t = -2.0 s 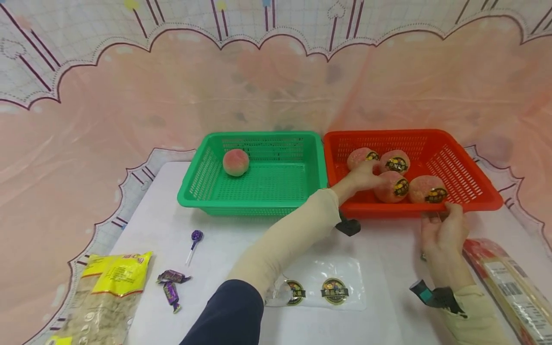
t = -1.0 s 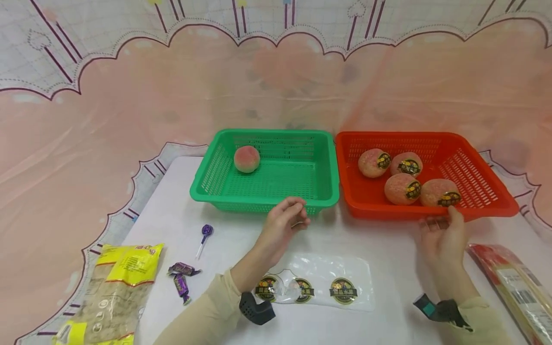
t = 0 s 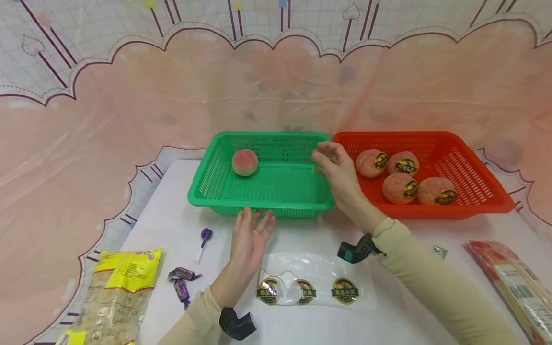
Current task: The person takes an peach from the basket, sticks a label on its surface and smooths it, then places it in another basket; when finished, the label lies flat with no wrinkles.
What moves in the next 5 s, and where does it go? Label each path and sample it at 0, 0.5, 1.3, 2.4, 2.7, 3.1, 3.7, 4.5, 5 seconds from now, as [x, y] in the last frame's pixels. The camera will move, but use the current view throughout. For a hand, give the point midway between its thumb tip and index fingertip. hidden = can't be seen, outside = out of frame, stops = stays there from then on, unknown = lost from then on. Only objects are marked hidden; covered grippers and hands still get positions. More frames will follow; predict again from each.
pink peach: [245, 162] [245, 162] [242, 164] [269, 161] [284, 170] [310, 189] [329, 233] [322, 239] [323, 237]
left hand: [244, 208] [244, 211] [243, 213] [245, 210] [250, 209] [252, 207] [252, 207] [256, 206] [266, 212]
right hand: [310, 149] [258, 141] [237, 155] [266, 151] [282, 160] [311, 179] [332, 224] [322, 233] [335, 247]

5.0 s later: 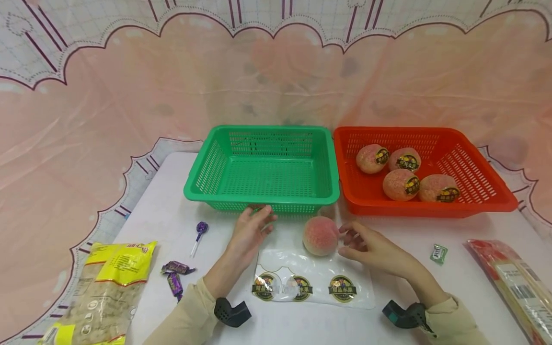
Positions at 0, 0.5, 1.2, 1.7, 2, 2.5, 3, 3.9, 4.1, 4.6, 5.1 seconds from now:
round black and gold label: [342, 288] [342, 288] [341, 272] [328, 260] [322, 259] [322, 245] stops
left hand: [264, 207] [289, 248] [289, 256] [312, 262] [311, 260] [310, 244] [307, 241] [311, 226] [310, 226] [310, 229] [311, 232]
right hand: [333, 243] [337, 286] [336, 276] [321, 268] [319, 264] [326, 251] [324, 247] [320, 228] [317, 229] stops

